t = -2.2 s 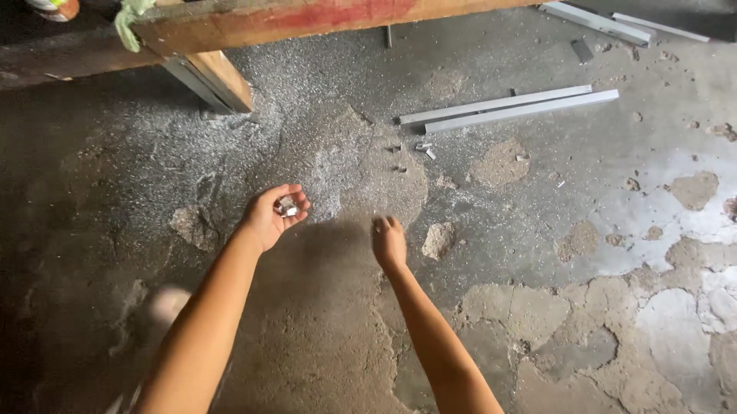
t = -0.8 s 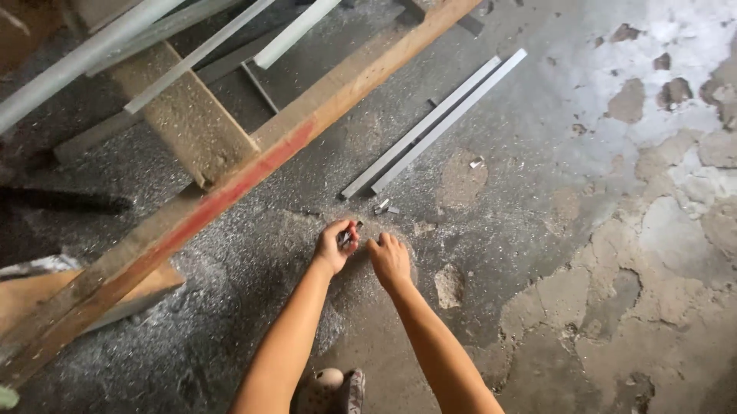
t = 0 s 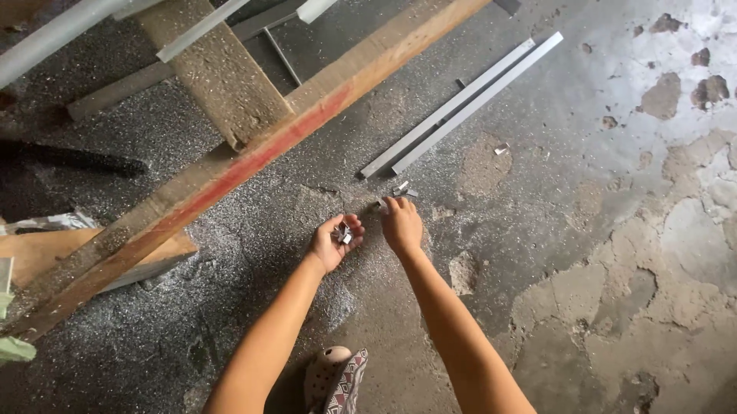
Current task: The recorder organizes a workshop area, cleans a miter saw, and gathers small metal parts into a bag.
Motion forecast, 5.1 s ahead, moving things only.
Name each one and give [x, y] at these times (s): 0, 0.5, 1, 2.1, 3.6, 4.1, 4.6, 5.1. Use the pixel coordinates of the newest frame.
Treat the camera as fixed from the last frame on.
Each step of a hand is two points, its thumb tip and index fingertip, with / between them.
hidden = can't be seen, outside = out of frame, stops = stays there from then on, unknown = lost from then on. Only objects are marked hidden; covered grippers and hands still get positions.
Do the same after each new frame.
handful of small metal offcuts: [342, 235] [347, 225] [351, 223] [352, 228] [442, 196] [436, 185] [390, 190] [381, 195]
left hand: [339, 216]/[352, 218] [345, 209]/[354, 211] [353, 209]/[357, 206] [351, 208]/[363, 213] [453, 182]/[455, 177] [446, 167]/[445, 165] [394, 171]/[394, 168] [384, 177]/[385, 172]
right hand: [381, 212]/[387, 198] [349, 218]/[354, 202] [385, 198]/[385, 187] [401, 200]/[404, 189] [503, 156]/[497, 157] [481, 144]/[483, 145] [411, 144]/[412, 122] [402, 147]/[404, 140]

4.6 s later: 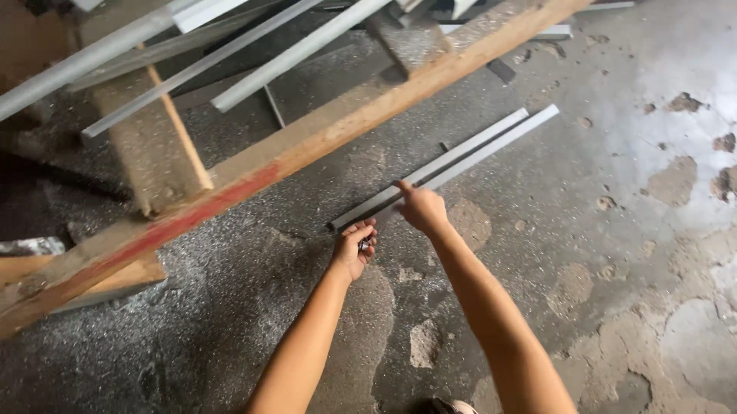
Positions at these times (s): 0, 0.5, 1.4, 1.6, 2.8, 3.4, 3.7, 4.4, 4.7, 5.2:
handful of small metal offcuts: [364, 245] [352, 250] [391, 213] [374, 151] [403, 240] [397, 241] [409, 229] [391, 229] [388, 227] [378, 231]
pair of aluminium bars: [444, 168] [442, 170] [575, 70] outside [296, 15] stops
small handful of metal clips: hidden hidden hidden hidden hidden [447, 207] [448, 197] [448, 172] hidden hidden
left hand: [370, 226]/[372, 223] [357, 233]/[360, 227] [397, 190]/[408, 175] [381, 111]/[390, 99] [402, 212]/[417, 220] [391, 219]/[407, 220] [406, 207]/[421, 209] [386, 207]/[400, 206] [381, 207]/[396, 204] [372, 211]/[387, 208]
right hand: [392, 201]/[397, 179] [387, 201]/[389, 195] [472, 129]/[472, 112] [440, 16]/[434, 0] [451, 218]/[458, 209] [456, 190]/[452, 195] [443, 156]/[440, 150] [458, 157]/[453, 160] [449, 154]/[448, 161] [422, 190]/[417, 190]

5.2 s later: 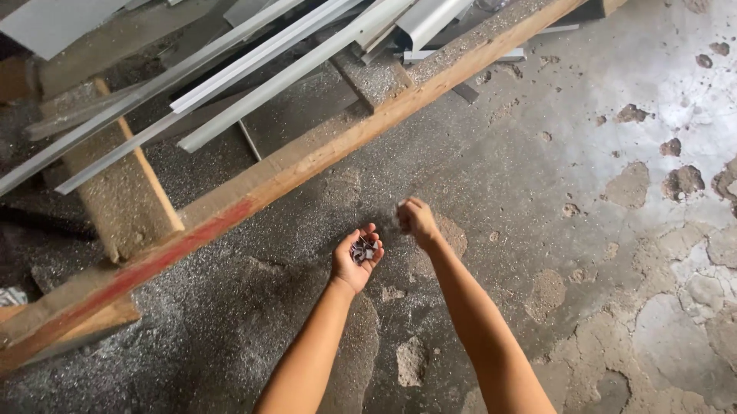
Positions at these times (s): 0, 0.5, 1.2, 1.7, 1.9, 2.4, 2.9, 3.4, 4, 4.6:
handful of small metal offcuts: [364, 250] [261, 290] [209, 335] [242, 303] [292, 265] [427, 256] hidden hidden hidden hidden
small handful of metal clips: hidden hidden hidden hidden [342, 284] [497, 245] outside hidden hidden hidden
left hand: [357, 231]/[371, 227] [248, 273]/[264, 262] [194, 321]/[208, 307] [228, 287]/[241, 275] [282, 248]/[297, 238] [418, 220]/[445, 220] unknown
right hand: [404, 206]/[399, 206] [273, 382]/[267, 376] outside [276, 340]/[277, 349] [334, 267]/[332, 278] [531, 220]/[494, 199] unknown

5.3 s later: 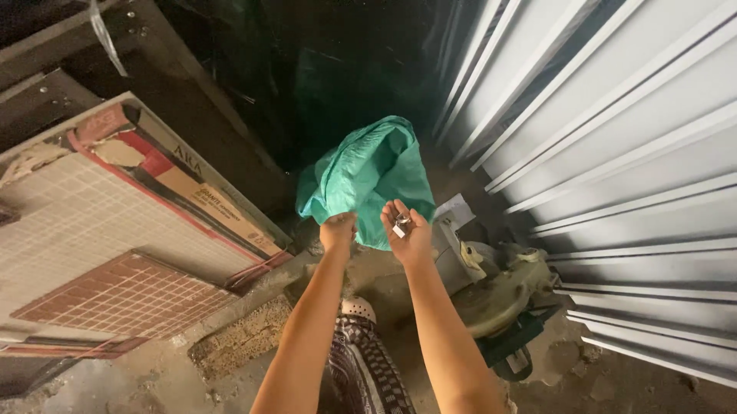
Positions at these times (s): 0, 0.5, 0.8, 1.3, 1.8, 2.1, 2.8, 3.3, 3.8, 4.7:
handful of small metal offcuts: hidden hidden hidden [335, 204] [318, 195] [291, 194] [292, 203] [299, 203] [312, 209] hidden
small handful of metal clips: [401, 225] [402, 224] [388, 217] [389, 197] [378, 190] [374, 190] [365, 189] [361, 180] [361, 186] [365, 202]
green woven sack: [368, 182] [368, 186] [367, 187] [371, 169] [371, 172] [353, 172] [349, 173] [350, 171] [353, 169] [358, 178]
left hand: [354, 213]/[355, 216] [336, 219]/[324, 216] [344, 225]/[337, 233] [348, 185]/[346, 189] [329, 174]/[327, 174] [297, 172]/[298, 176] [297, 184]/[299, 186] [301, 185]/[302, 187] [306, 187]/[308, 188] [354, 185]/[354, 189]
right hand: [413, 208]/[396, 202] [414, 207]/[397, 202] [402, 199]/[382, 195] [403, 178]/[380, 176] [392, 165]/[365, 168] [394, 163]/[358, 168] [367, 189]/[352, 168] [371, 178]/[348, 163] [367, 187]/[349, 170] [359, 187]/[351, 182]

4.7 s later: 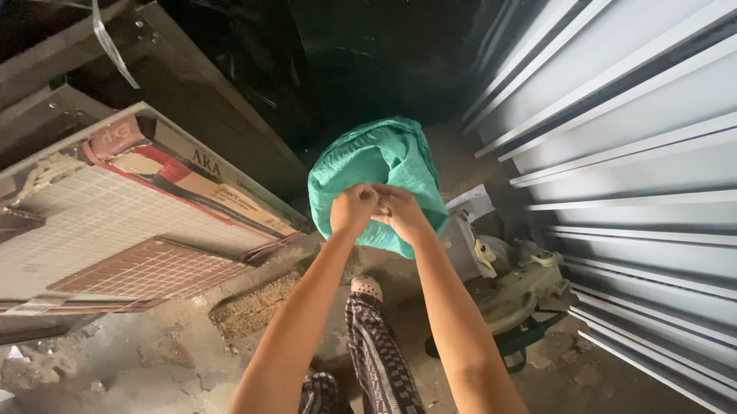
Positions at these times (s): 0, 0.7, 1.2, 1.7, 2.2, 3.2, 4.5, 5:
left hand: [374, 192]/[374, 194] [377, 208]/[382, 202] [372, 193]/[373, 189] [370, 197]/[369, 192] [372, 197]/[377, 190] [371, 194]/[372, 184] [323, 222]/[320, 219] [315, 249]/[317, 246]
right hand: [379, 195]/[371, 186] [379, 204]/[374, 198] [381, 192]/[376, 183] [377, 194]/[376, 172] [380, 197]/[382, 193] [384, 196]/[388, 200] [377, 229]/[376, 230] [346, 240]/[352, 225]

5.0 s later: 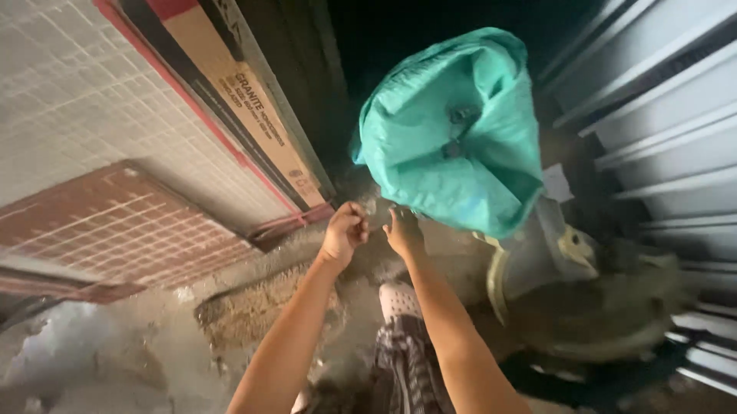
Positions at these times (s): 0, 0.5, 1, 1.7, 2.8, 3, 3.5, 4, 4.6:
green woven sack: [451, 132] [451, 132] [456, 145] [468, 54] [445, 149] [445, 149] hidden hidden hidden
left hand: [355, 220]/[358, 215] [400, 172]/[365, 154] [441, 155]/[368, 132] [351, 23]/[332, 30] unknown
right hand: [383, 226]/[391, 206] [371, 230]/[376, 220] [515, 206]/[518, 186] [580, 83]/[585, 80] unknown

